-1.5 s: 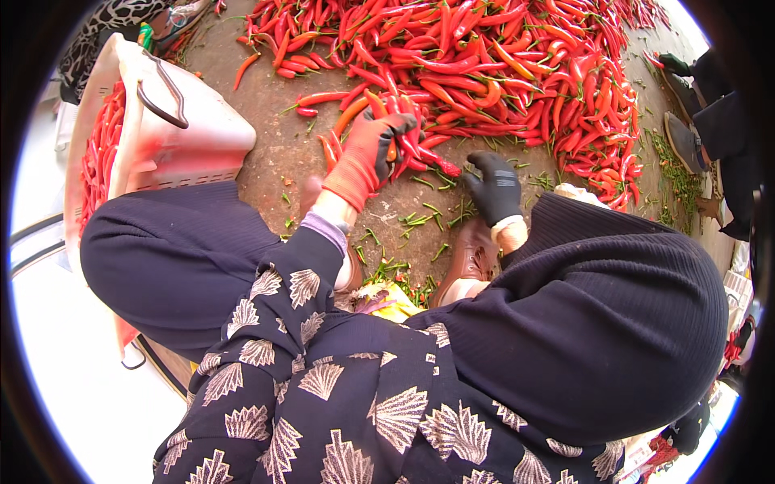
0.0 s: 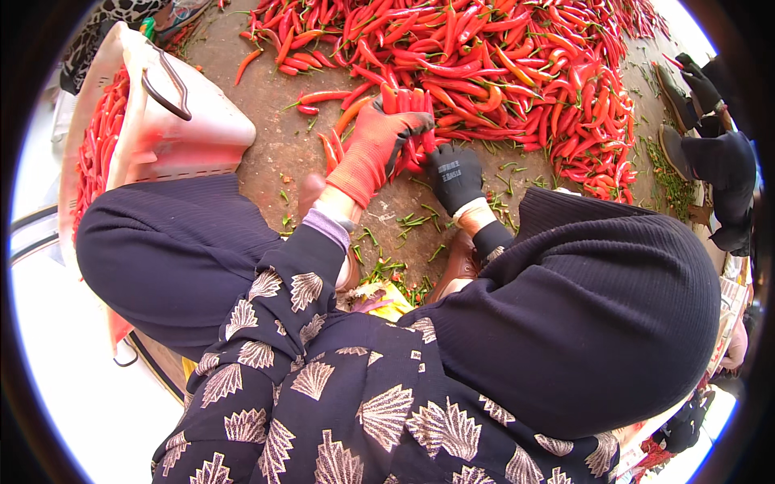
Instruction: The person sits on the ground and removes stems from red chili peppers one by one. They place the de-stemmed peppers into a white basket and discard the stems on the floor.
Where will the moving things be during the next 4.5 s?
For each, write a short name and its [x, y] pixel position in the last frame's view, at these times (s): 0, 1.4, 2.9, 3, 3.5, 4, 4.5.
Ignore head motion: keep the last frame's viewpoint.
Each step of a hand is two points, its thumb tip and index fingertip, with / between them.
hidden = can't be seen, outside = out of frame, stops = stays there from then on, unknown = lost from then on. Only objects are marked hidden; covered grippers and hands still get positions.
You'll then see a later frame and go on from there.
bunch of red chili peppers: [409, 123] [397, 98] [386, 106] [396, 114] [438, 152] [460, 165] [81, 63]
left hand: [421, 115]/[418, 107] [416, 118]/[412, 100] [404, 105]/[397, 97] [415, 111]/[411, 101] [437, 148]/[446, 140] [473, 185]/[473, 159] [114, 55]/[109, 26]
right hand: [433, 167]/[436, 157] [469, 164]/[468, 171] [425, 160]/[417, 149] [428, 162]/[421, 152] [476, 144]/[477, 139] [485, 159]/[481, 159] [471, 158]/[482, 151]

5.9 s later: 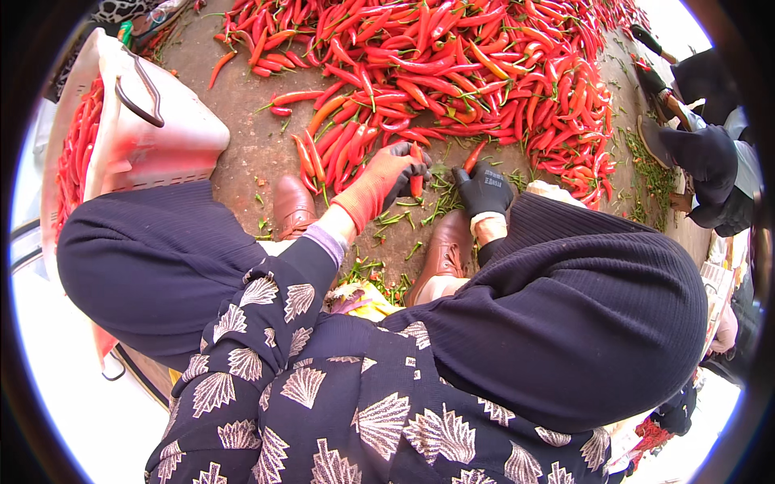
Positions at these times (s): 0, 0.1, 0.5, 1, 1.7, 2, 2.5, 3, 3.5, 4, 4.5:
bunch of red chili peppers: [417, 169] [414, 173] [423, 180] [417, 169] [396, 153] [392, 154] [393, 147] [390, 157] [401, 170] [397, 178] [407, 176]
slender orange-red chili pepper: [473, 156] [474, 154] [431, 165] [422, 157] hidden hidden hidden hidden hidden hidden hidden
orange-red chili pepper: hidden hidden hidden hidden hidden hidden hidden hidden [429, 165] [403, 187] hidden
left hand: [423, 165]/[426, 158] [422, 169]/[424, 162] [443, 176]/[437, 173] [432, 160]/[429, 166] [402, 153]/[406, 153] [402, 160]/[406, 156] [411, 146]/[408, 149] [397, 142]/[401, 147] [410, 157]/[408, 153] [402, 161]/[393, 154] [410, 153]/[413, 155]
right hand: [464, 173]/[478, 176] [462, 172]/[475, 176] [438, 197]/[442, 193] [419, 193]/[429, 187] [422, 174]/[437, 159] [423, 173]/[427, 164] [415, 181]/[417, 191] [426, 155]/[425, 144] [424, 179]/[427, 176] [425, 153]/[424, 145] [458, 53]/[453, 51]

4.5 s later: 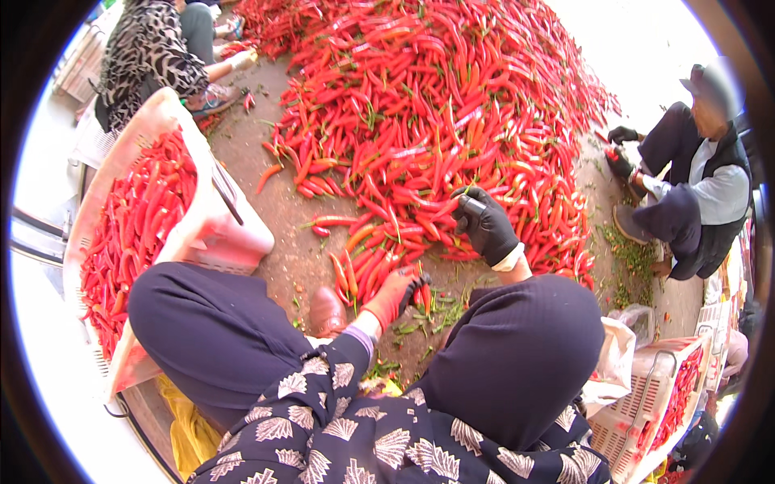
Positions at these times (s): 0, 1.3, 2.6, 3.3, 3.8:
bunch of red chili peppers: [421, 293] [429, 278] [400, 267] [412, 282] [432, 288]
left hand: [424, 274]/[426, 276] [427, 257]/[436, 264] [402, 241]/[406, 243] [421, 280]/[418, 275] [440, 297]/[439, 288]
right hand: [463, 197]/[460, 194] [442, 152]/[445, 163] [432, 234]/[440, 230] [433, 272]/[433, 274] [444, 274]/[441, 286]

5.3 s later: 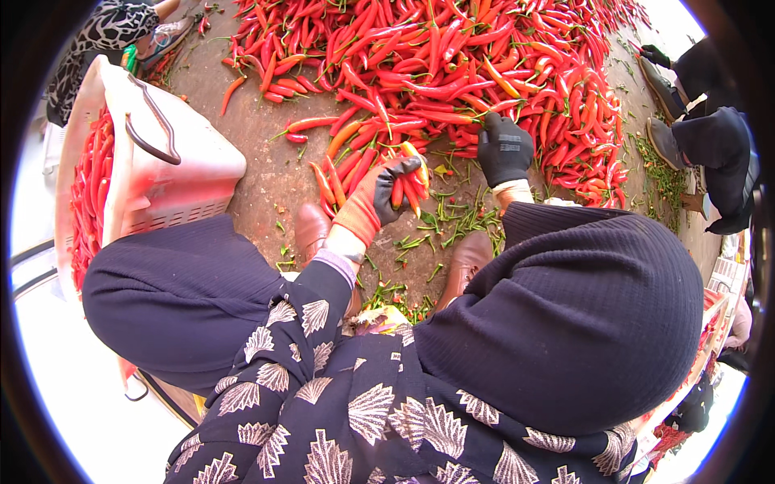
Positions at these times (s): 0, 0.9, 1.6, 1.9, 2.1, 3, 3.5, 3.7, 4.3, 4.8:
bunch of red chili peppers: [409, 179] [414, 184] [424, 189] [419, 189] [418, 189] [415, 188] [424, 189] [416, 183] [425, 199] [422, 207]
short red chili pepper: hidden hidden [465, 153] [464, 156] [496, 173] hidden hidden hidden hidden hidden
orange-red chili with green stem: hidden hidden hidden hidden hidden hidden hidden hidden [453, 153] [421, 136]
left hand: [413, 161]/[420, 157] [422, 167]/[430, 172] [434, 174]/[435, 183] [425, 177]/[428, 184] [422, 170]/[426, 176] [420, 167]/[427, 174] [429, 171]/[435, 174] [426, 171]/[431, 174] [433, 186]/[434, 186] [430, 191]/[432, 195]
right hand: [477, 130]/[491, 123] [471, 224]/[471, 217] [567, 210]/[575, 204] [458, 172]/[477, 165] [477, 181]/[495, 174] [444, 136]/[458, 132] [458, 225]/[459, 210] [489, 144]/[498, 128] [450, 163]/[456, 153] [426, 147]/[435, 137]

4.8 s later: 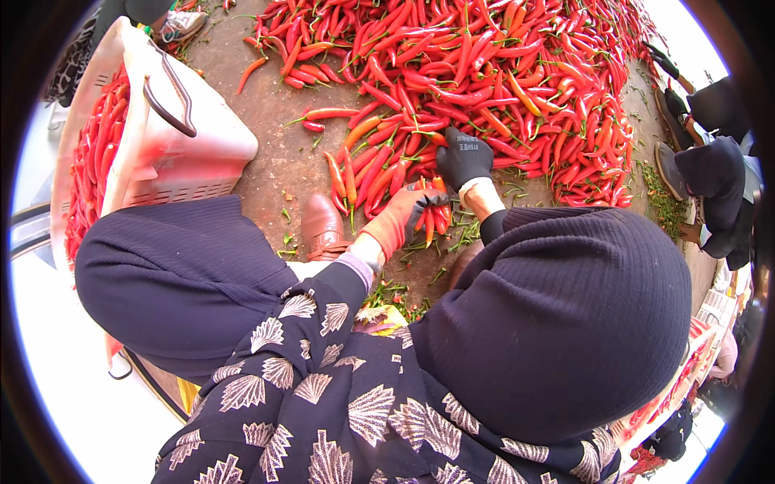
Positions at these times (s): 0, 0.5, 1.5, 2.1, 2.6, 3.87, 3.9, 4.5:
bunch of red chili peppers: [432, 211] [433, 203] [453, 181] [416, 151] [426, 176] [93, 94] [67, 110] hidden
orange-red chili with green stem: [437, 139] [577, 212] [490, 171] hidden hidden hidden hidden hidden
left hand: [443, 195]/[444, 199] [441, 185]/[445, 190] [472, 183]/[467, 168] [424, 137]/[433, 135] [441, 169]/[447, 162] [105, 72]/[121, 48] [63, 93]/[77, 69] [352, 135]/[357, 116]
right hand: [441, 151]/[452, 142] [560, 207]/[565, 199] [481, 184]/[477, 169] [584, 267]/[587, 259] [468, 185]/[474, 181] [435, 242]/[432, 237] [432, 252]/[428, 247] [491, 160]/[500, 150]

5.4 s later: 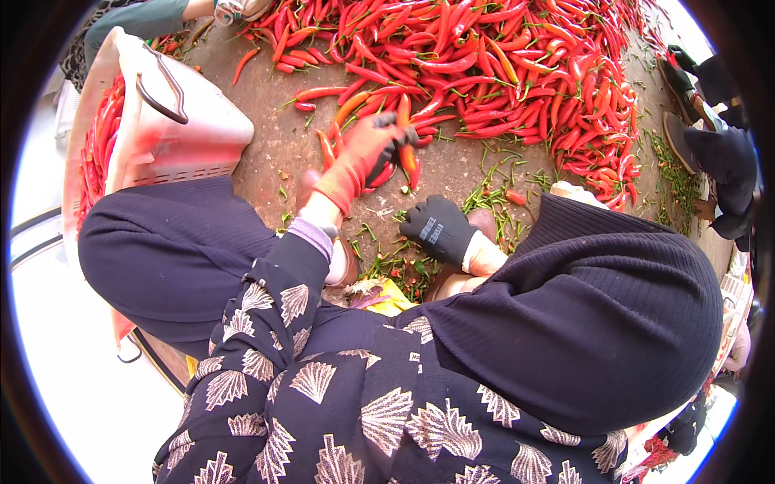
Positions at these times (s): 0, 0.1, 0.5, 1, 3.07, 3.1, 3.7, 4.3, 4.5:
long orange-red chili pepper: [406, 133] [368, 102] [397, 145] [399, 146] [459, 160] [461, 158] hidden hidden hidden
left hand: [403, 128]/[411, 125] [376, 108]/[379, 106] [405, 161]/[405, 156] [397, 160]/[396, 147] [454, 180]/[448, 170] [454, 177]/[449, 167] [457, 184]/[459, 179] [465, 184]/[464, 172] [457, 193]/[457, 181]
right hand: [423, 213]/[429, 203] [427, 217]/[431, 207] [419, 170]/[426, 157] [424, 155]/[422, 162] [351, 106]/[352, 73] [297, 172]/[295, 127] [240, 275]/[263, 243] [269, 197]/[289, 199] [252, 245]/[281, 242]

